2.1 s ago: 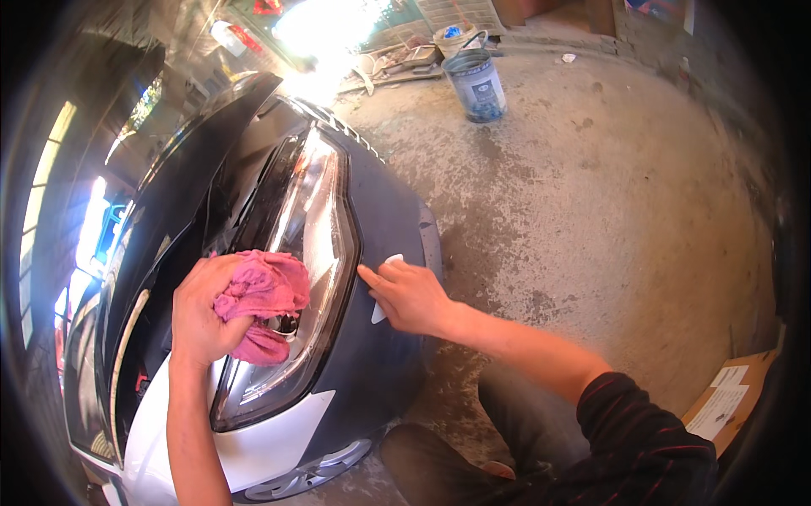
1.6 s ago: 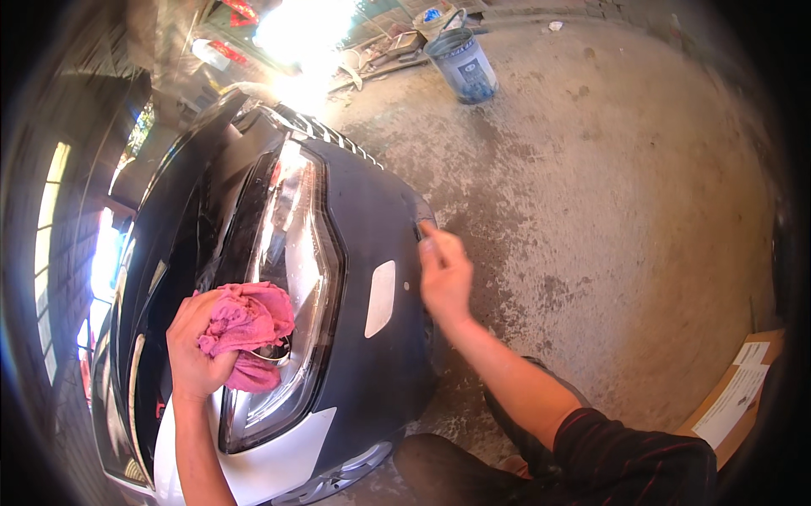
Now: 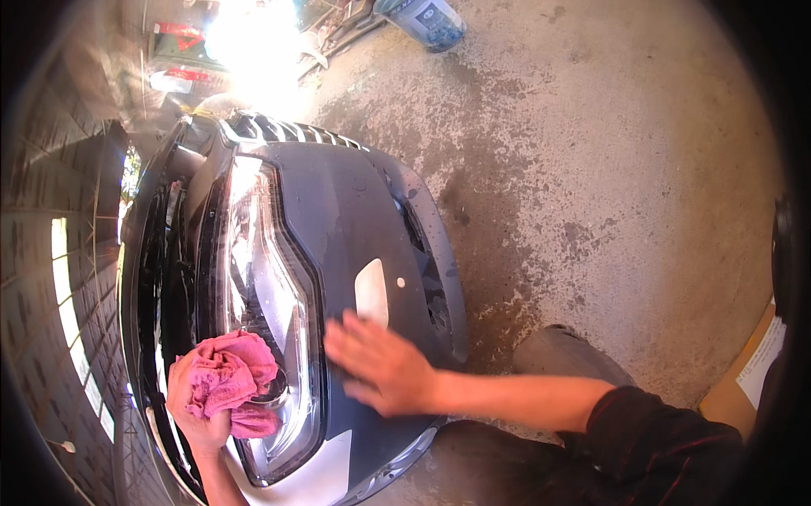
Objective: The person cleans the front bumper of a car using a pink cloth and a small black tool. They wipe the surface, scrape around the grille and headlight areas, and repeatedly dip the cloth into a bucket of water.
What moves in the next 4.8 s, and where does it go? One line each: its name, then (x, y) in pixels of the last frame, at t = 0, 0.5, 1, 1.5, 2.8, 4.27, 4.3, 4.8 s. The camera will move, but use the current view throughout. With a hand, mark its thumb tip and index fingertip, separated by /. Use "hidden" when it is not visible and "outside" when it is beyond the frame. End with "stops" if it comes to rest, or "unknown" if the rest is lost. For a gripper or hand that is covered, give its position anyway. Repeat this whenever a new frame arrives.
pink cloth: (236, 379) (240, 373) (237, 372) (236, 373) (224, 361) (155, 383) (154, 384) (164, 383)
small black sanding pad: hidden hidden (336, 295) (350, 375) (455, 272) (403, 295) (399, 292) (381, 233)
left hand: (223, 392)/(202, 356) (231, 387)/(211, 349) (227, 386)/(209, 350) (224, 385)/(206, 348) (205, 371)/(191, 343) (153, 381)/(133, 345) (152, 381)/(132, 344) (159, 380)/(140, 345)
right hand: (349, 386)/(329, 343) (350, 345)/(332, 303) (339, 330)/(332, 284) (357, 402)/(333, 368) (455, 278)/(460, 251) (396, 314)/(418, 285) (390, 305)/(415, 276) (381, 248)/(394, 232)

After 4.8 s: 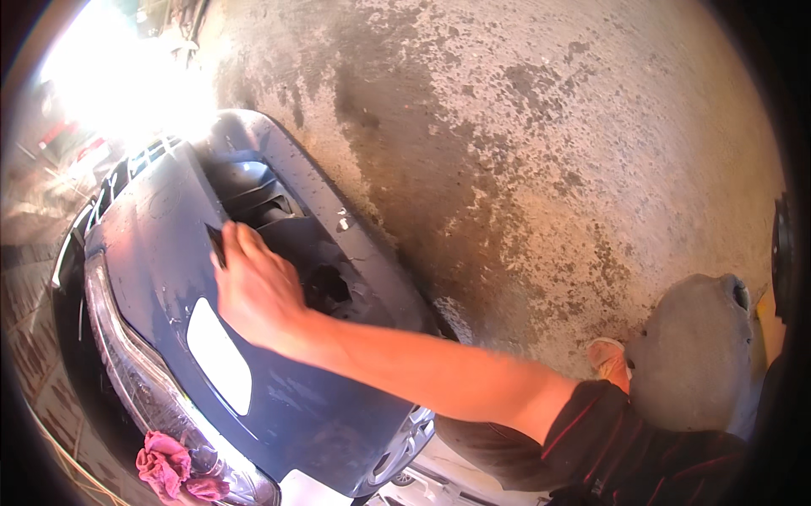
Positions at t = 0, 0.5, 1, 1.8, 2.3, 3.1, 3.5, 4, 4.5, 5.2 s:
pink cloth: (171, 467) (162, 462) (160, 462) (163, 462) (163, 458) (166, 461) (166, 458) (161, 451) (156, 446) (164, 443)
small black sanding pad: (217, 244) (337, 369) (367, 347) (407, 320) (395, 308) (340, 220) (339, 220) (386, 258) (412, 310) (327, 192)
left hand: (164, 469)/(142, 448) (166, 464)/(146, 446) (164, 464)/(144, 447) (167, 467)/(147, 452) (169, 466)/(150, 451) (171, 471)/(153, 456) (168, 466)/(151, 452) (160, 456)/(144, 442) (157, 449)/(142, 435) (168, 464)/(153, 450)
right hand: (221, 265)/(237, 227) (348, 388)/(337, 341) (381, 372)/(371, 338) (422, 349)/(400, 323) (423, 328)/(392, 317) (347, 231)/(318, 209) (349, 234)/(326, 204) (381, 271)/(386, 237) (400, 323)/(414, 282) (319, 203)/(339, 178)

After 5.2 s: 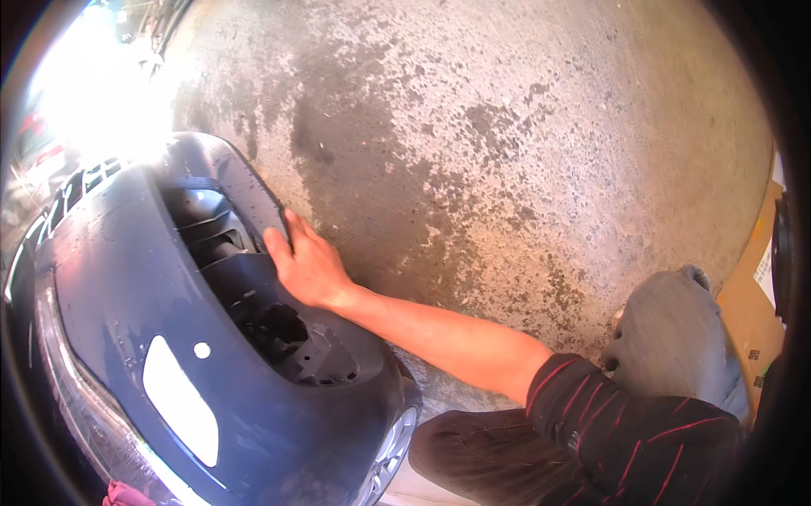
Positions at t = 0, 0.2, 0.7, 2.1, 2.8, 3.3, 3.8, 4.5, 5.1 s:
pink cloth: (127, 495) (140, 504) (160, 496) outside outside (79, 383) (76, 388) (93, 404) (55, 374)
small black sanding pad: (283, 230) (344, 321) (315, 261) (286, 226) (259, 196) hidden hidden (309, 264) (229, 177)
left hand: outside/(117, 502) outside outside/(130, 487) outside/(137, 505) outside (74, 388)/(59, 355) (71, 405)/(60, 379) (85, 423)/(68, 389) (51, 382)/(53, 349)
right hand: (275, 242)/(294, 216) (338, 327)/(338, 288) (314, 275)/(320, 242) (304, 243)/(277, 222) (269, 208)/(251, 191) (291, 263)/(269, 238) (265, 236)/(243, 210) (328, 282)/(294, 245) (230, 186)/(247, 170)

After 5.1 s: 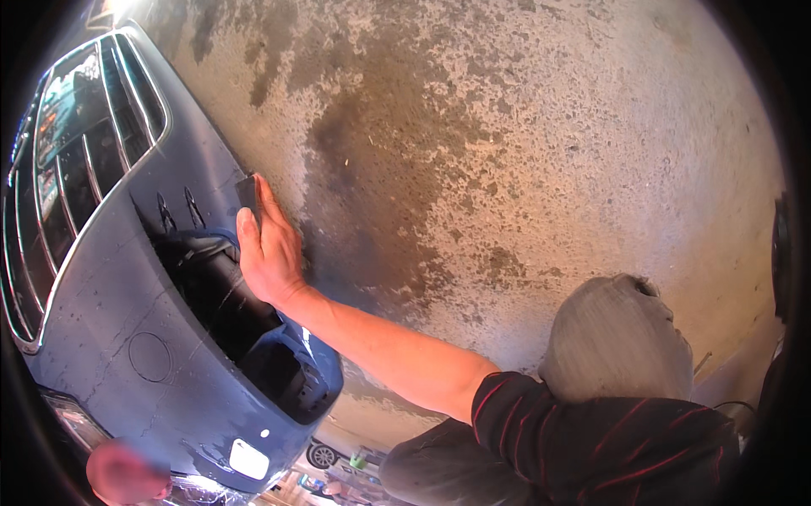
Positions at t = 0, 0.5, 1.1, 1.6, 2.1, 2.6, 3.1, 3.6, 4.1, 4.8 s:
pink cloth: (128, 474) (127, 473) (130, 469) (124, 459) (127, 457) (130, 462) (128, 461) (129, 462) (125, 463) (119, 453)
small black sanding pad: (248, 197) (289, 262) (269, 271) (231, 178) (235, 185) (248, 231) (229, 172) (215, 166) (216, 172) (197, 133)
left hand: (136, 488)/(100, 444) (122, 477)/(91, 445) (127, 484)/(96, 461) (127, 471)/(101, 438) (131, 477)/(96, 449) (131, 479)/(98, 455) (129, 476)/(96, 454) (132, 476)/(99, 451) (125, 468)/(94, 443) (114, 458)/(84, 432)
right hand: (253, 223)/(269, 185) (278, 275)/(294, 235) (276, 296)/(270, 246) (237, 199)/(241, 162) (229, 215)/(225, 161) (245, 286)/(235, 221) (218, 249)/(212, 174) (221, 179)/(212, 140) (220, 184)/(220, 150) (185, 156)/(197, 121)

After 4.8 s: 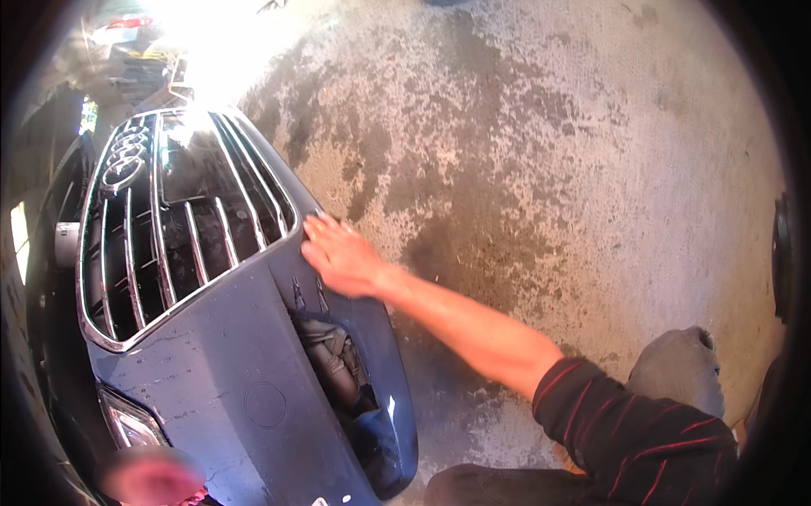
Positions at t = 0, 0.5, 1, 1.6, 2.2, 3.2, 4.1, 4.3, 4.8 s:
small black sanding pad: (313, 233) (319, 243) (325, 254) hidden hidden hidden hidden hidden hidden
left hand: (152, 480)/(122, 444) (149, 473)/(120, 438) (142, 468)/(115, 434) (136, 468)/(110, 434) (158, 499)/(131, 468) (166, 503)/(134, 465) stops
right hand: (304, 249)/(310, 222) (305, 235)/(310, 214) (323, 248)/(327, 229) (275, 277)/(284, 252) (279, 273)/(285, 247) (274, 288)/(267, 252) (285, 276)/(287, 252) (307, 301)/(309, 265) (309, 329)/(313, 277)

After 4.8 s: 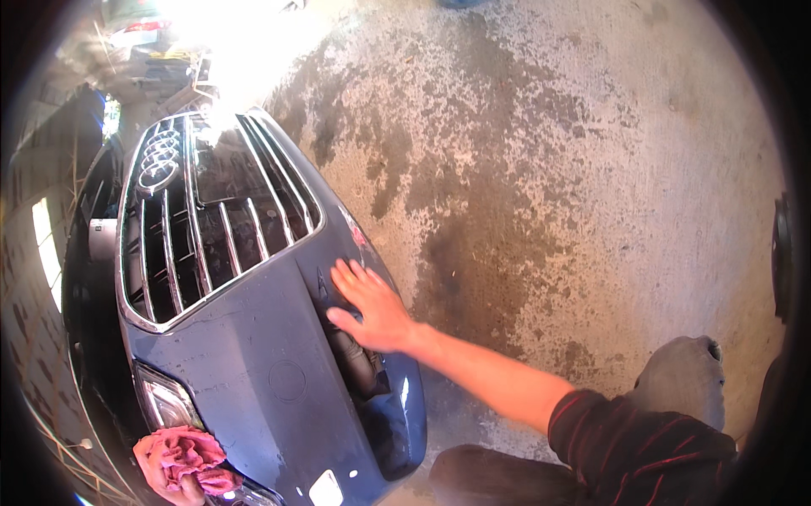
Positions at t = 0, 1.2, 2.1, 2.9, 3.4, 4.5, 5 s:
small black sanding pad: hidden (334, 282) (325, 289) (322, 287) hidden (358, 269) (371, 308)
right hand: (332, 316)/(338, 269) (343, 320)/(330, 272) (323, 320)/(321, 279) (323, 313)/(309, 279) (386, 283)/(380, 246) (342, 325)/(351, 267) (369, 344)/(363, 308)

